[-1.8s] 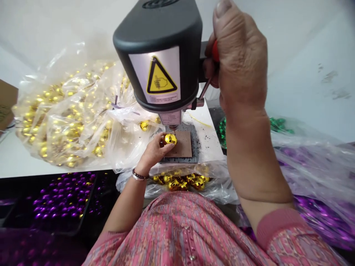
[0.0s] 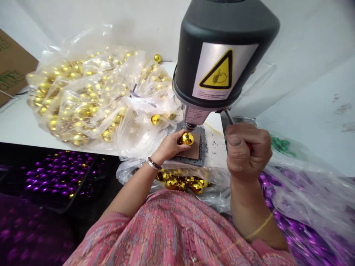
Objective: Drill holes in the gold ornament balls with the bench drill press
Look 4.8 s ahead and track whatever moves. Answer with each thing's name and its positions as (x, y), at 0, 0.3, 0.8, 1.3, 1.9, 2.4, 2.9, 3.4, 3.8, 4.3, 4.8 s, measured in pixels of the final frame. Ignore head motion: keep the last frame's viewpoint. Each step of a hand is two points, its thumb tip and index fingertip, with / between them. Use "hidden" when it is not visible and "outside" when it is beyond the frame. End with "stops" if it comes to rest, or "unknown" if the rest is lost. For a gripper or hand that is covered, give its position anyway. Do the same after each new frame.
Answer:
drill press lever with red knob: (246, 146) (233, 144) (259, 110) (262, 108) (259, 112) (269, 59) (271, 57) (272, 56) (266, 94) (246, 131) (240, 140)
gold ornament ball: (155, 119) (155, 119) (155, 119) (155, 119) (151, 122) (165, 138) (179, 137) (187, 139) stops
left hand: (189, 146)/(190, 136) (189, 147)/(190, 135) (187, 151)/(189, 136) (162, 131)/(164, 127) (156, 124)/(150, 118) (165, 135)/(164, 128) (184, 140)/(180, 129) (187, 146)/(187, 131) stops
right hand: (227, 139)/(226, 140) (222, 143)/(220, 144) (288, 90)/(251, 106) (293, 85)/(253, 99) (283, 96)/(250, 105) (285, 10)/(271, 51) outside/(263, 57) outside/(264, 57) (275, 67)/(264, 91) (238, 128)/(231, 132) (230, 138)/(226, 138)

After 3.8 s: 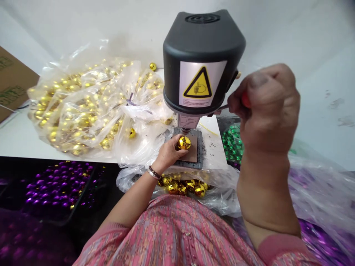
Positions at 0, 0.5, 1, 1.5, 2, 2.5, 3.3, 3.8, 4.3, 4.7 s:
drill press lever with red knob: (246, 100) (233, 133) (230, 142) (226, 142) (243, 115) (243, 118) (241, 121) stops
gold ornament ball: (131, 133) (131, 133) (131, 133) (131, 133) (131, 133) (131, 133) (125, 127) (147, 143) (149, 139) (172, 140)
left hand: (186, 150)/(184, 136) (186, 151)/(185, 137) (186, 151)/(185, 136) (187, 152)/(185, 136) (185, 155)/(184, 138) (145, 138)/(147, 133) (136, 135)/(133, 130) (146, 138)/(146, 137) (151, 143)/(151, 127) (175, 139)/(172, 131)
right hand: (249, 76)/(243, 97) (225, 131)/(220, 135) (220, 140)/(217, 141) (217, 144)/(213, 146) (263, 97)/(236, 111) (265, 101)/(239, 108) (255, 109)/(236, 114) (249, 114)/(236, 116) (250, 117)/(235, 117) (250, 117)/(231, 116)

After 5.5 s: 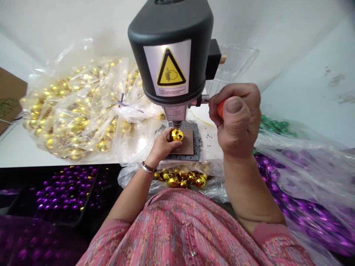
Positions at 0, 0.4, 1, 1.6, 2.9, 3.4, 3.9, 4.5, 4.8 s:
drill press lever with red knob: (222, 109) (219, 116) (214, 126) (213, 132) (224, 99) (224, 103) (222, 107) (223, 112) (222, 113)
clear plastic bag of gold balls: (88, 109) (88, 109) (88, 109) (88, 109) (90, 112) (98, 107) (97, 108) (95, 108) (91, 109)
left hand: (180, 142)/(177, 129) (182, 144)/(181, 130) (183, 144)/(181, 131) (182, 145)/(179, 129) (122, 135)/(114, 129) (65, 132)/(84, 125) unknown
right hand: (228, 101)/(211, 101) (222, 110)/(210, 112) (209, 128)/(203, 129) (211, 132)/(204, 132) (239, 74)/(220, 93) (241, 81)/(220, 96) (237, 89)/(221, 99) (238, 97)/(219, 103) (234, 98)/(219, 104)

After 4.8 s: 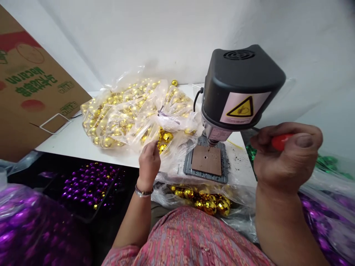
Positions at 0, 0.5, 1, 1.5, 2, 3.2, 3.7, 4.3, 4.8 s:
drill press lever with red knob: (281, 142) (280, 143) (278, 145) (277, 146) (277, 147) (278, 140) (290, 111) (289, 119) (288, 123)
gold ornament ball: (163, 148) (169, 150) (177, 153) (117, 151) hidden hidden hidden hidden hidden
gold ornament ball: (167, 137) (167, 137) (167, 137) (167, 137) (167, 137) (200, 150) (204, 153) (208, 154) (209, 152)
left hand: (155, 147)/(156, 142) (173, 152)/(167, 145) (183, 159)/(175, 143) (106, 151)/(119, 148) (169, 150)/(171, 145) (204, 154)/(200, 148) (205, 159)/(202, 145) (206, 161)/(207, 146) (211, 157)/(208, 148)
right hand: (305, 134)/(273, 132) (299, 135)/(271, 135) (293, 137)/(268, 136) unknown

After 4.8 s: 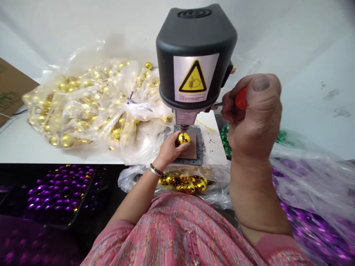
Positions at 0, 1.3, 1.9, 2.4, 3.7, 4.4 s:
drill press lever with red knob: (242, 98) (228, 134) (222, 139) (234, 119) (229, 128) (229, 129)
left hand: (187, 143)/(184, 134) (187, 146)/(186, 137) (186, 147)/(185, 137) (185, 151)/(184, 137) (133, 137)/(121, 119) (114, 141)/(103, 130)
right hand: (255, 74)/(236, 94) (220, 130)/(217, 135) (214, 138)/(213, 139) (245, 106)/(229, 115) (239, 117)/(227, 121) (237, 120)/(227, 123)

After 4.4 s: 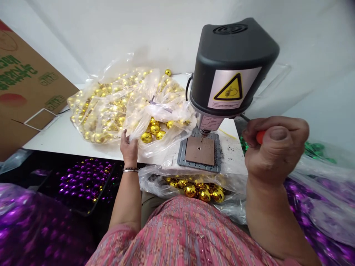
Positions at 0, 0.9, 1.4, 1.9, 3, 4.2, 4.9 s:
drill press lever with red knob: (261, 137) (258, 138) (280, 89) (274, 67) (271, 115) (253, 144) (272, 120)
gold ornament ball: (146, 137) (162, 134) (181, 145) (190, 144) (200, 146) (201, 146) (198, 151)
left hand: (136, 140)/(127, 130) (158, 134)/(163, 128) (184, 148)/(183, 138) (195, 147)/(190, 136) (201, 153)/(202, 144) (202, 154)/(203, 144) (198, 161)/(201, 146)
right hand: (272, 128)/(257, 130) (268, 132)/(253, 134) (303, 47)/(281, 86) (295, 22)/(267, 62) (270, 102)/(263, 114) (243, 145)/(239, 144) (297, 97)/(269, 112)

